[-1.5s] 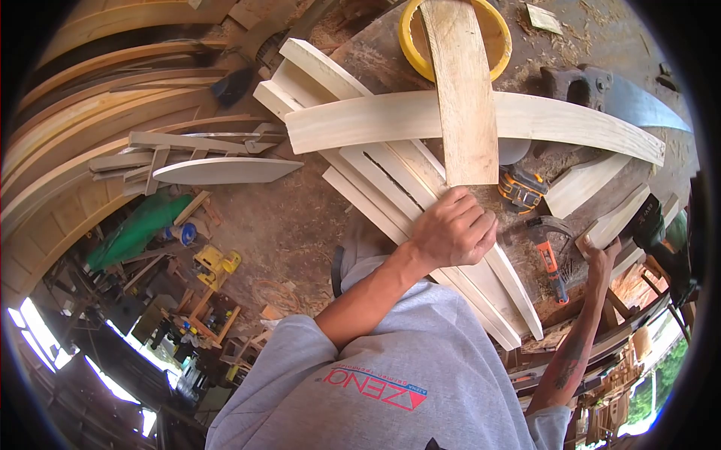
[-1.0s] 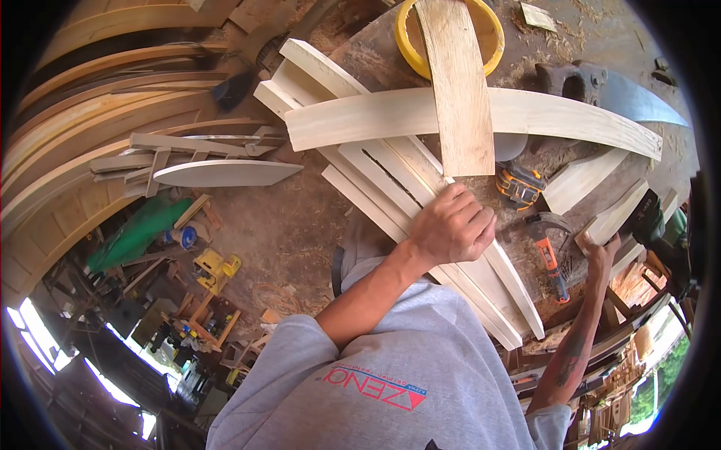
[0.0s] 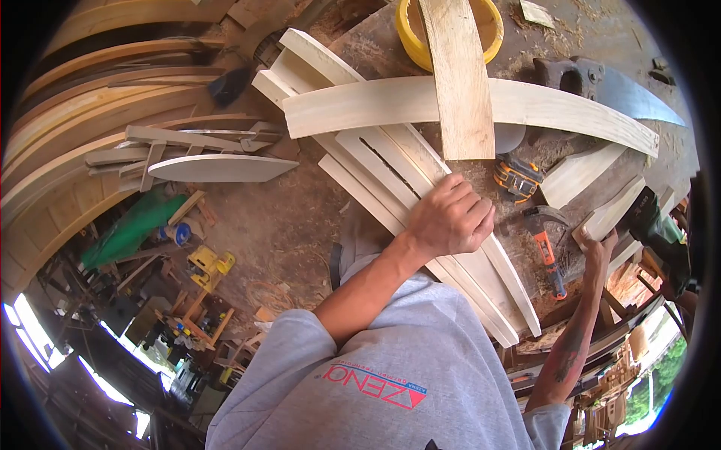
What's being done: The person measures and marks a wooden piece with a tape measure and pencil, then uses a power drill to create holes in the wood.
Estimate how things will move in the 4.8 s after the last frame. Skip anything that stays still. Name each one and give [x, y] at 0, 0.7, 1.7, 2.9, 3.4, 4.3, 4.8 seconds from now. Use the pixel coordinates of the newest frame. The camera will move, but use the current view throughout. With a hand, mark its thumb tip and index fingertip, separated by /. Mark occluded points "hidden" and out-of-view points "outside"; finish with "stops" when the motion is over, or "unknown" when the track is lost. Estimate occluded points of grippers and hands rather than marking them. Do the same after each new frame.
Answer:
short tapered wooden piece: [611, 210] [610, 207] [514, 392] [489, 362] [511, 346] stops
left hand: [487, 206]/[479, 210] [492, 210]/[490, 209] [495, 276]/[519, 264] [467, 302]/[519, 305] [496, 373]/[522, 339] [499, 329]/[517, 332] [482, 323]/[503, 325]
right hand: [585, 223]/[606, 217] [582, 220]/[606, 219] [507, 383]/[517, 378] [500, 352]/[506, 359] [517, 341]/[523, 352] [512, 351]/[527, 355] [520, 363]/[529, 345]

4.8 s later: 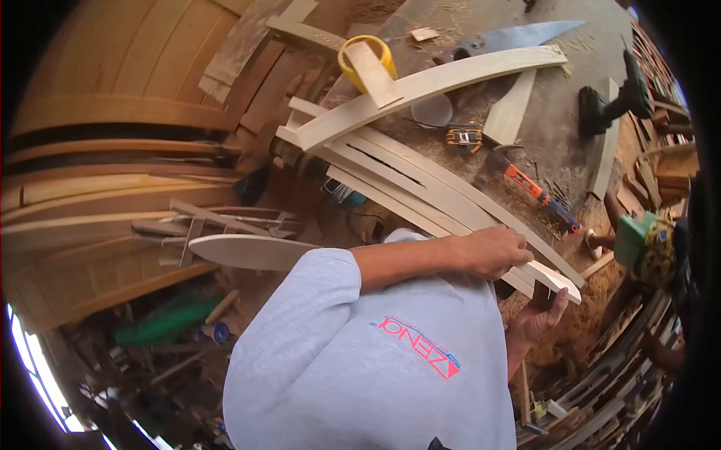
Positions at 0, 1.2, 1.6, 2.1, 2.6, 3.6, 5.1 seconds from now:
short tapered wooden piece: [545, 277] [550, 233] [587, 255] [577, 292] [555, 301] [593, 311] [562, 260]
left hand: [503, 264]/[525, 258] [442, 175]/[442, 168] [440, 174]/[441, 168] [441, 174]/[441, 169] [446, 175]/[449, 169] [469, 195]/[473, 177] [553, 253]/[553, 243]
right hand: [566, 289]/[567, 275] [594, 245]/[584, 226] [596, 259]/[619, 259] [554, 282]/[599, 282] [538, 304]/[565, 290] [580, 313]/[620, 297] [587, 269]/[581, 265]

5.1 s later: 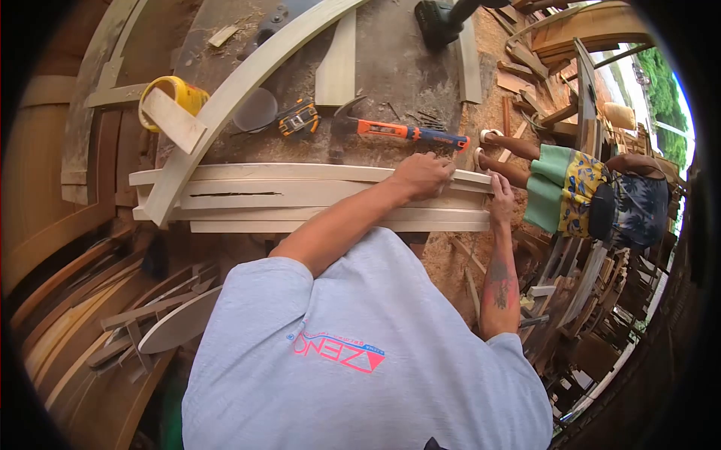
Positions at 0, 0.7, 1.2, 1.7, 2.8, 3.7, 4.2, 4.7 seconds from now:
left hand: [449, 180]/[445, 171] [438, 182]/[438, 174] [440, 181]/[439, 174] [443, 179]/[441, 173] [442, 180]/[440, 171] [451, 180]/[451, 164] [450, 179]/[451, 166] [454, 182]/[458, 162]

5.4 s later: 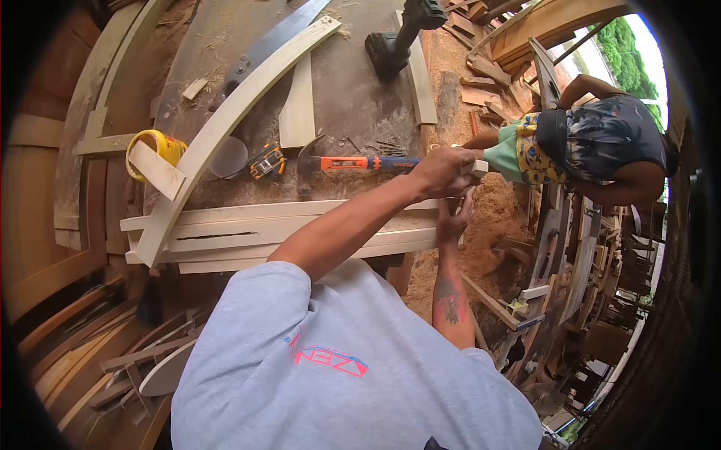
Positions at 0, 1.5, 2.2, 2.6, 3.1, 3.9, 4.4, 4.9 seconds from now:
short tapered wooden piece: [471, 164] [426, 165] [427, 190] [433, 195] stops
left hand: [480, 180]/[467, 168] [431, 169]/[421, 142] [402, 194]/[402, 178] [405, 204]/[400, 197] [411, 209]/[406, 199] [407, 213]/[405, 200] [402, 203]/[403, 196] [407, 200]/[411, 188]
right hand: [441, 195]/[466, 187] [439, 185]/[453, 159] [477, 186]/[467, 188] [466, 189]/[461, 186] [467, 187]/[465, 186] [468, 188]/[465, 187] [474, 190]/[469, 186] [483, 195]/[464, 190]

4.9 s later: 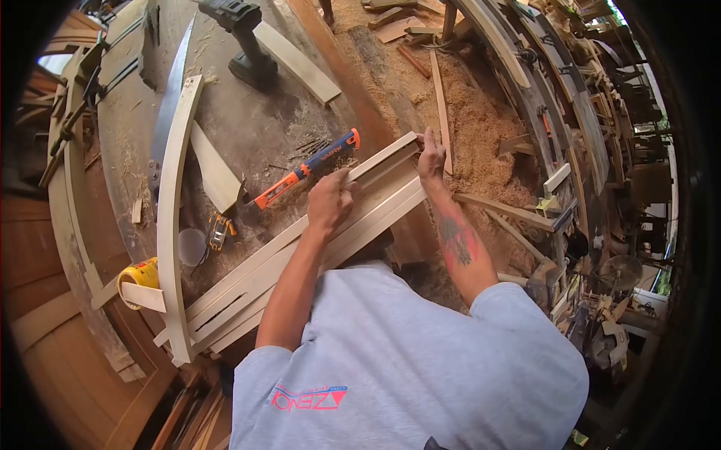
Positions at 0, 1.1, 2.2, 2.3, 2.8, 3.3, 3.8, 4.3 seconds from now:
right hand: [431, 125]/[412, 131] [412, 121]/[401, 135] [417, 123]/[404, 136] [418, 123]/[405, 135] [416, 126]/[409, 145] stops

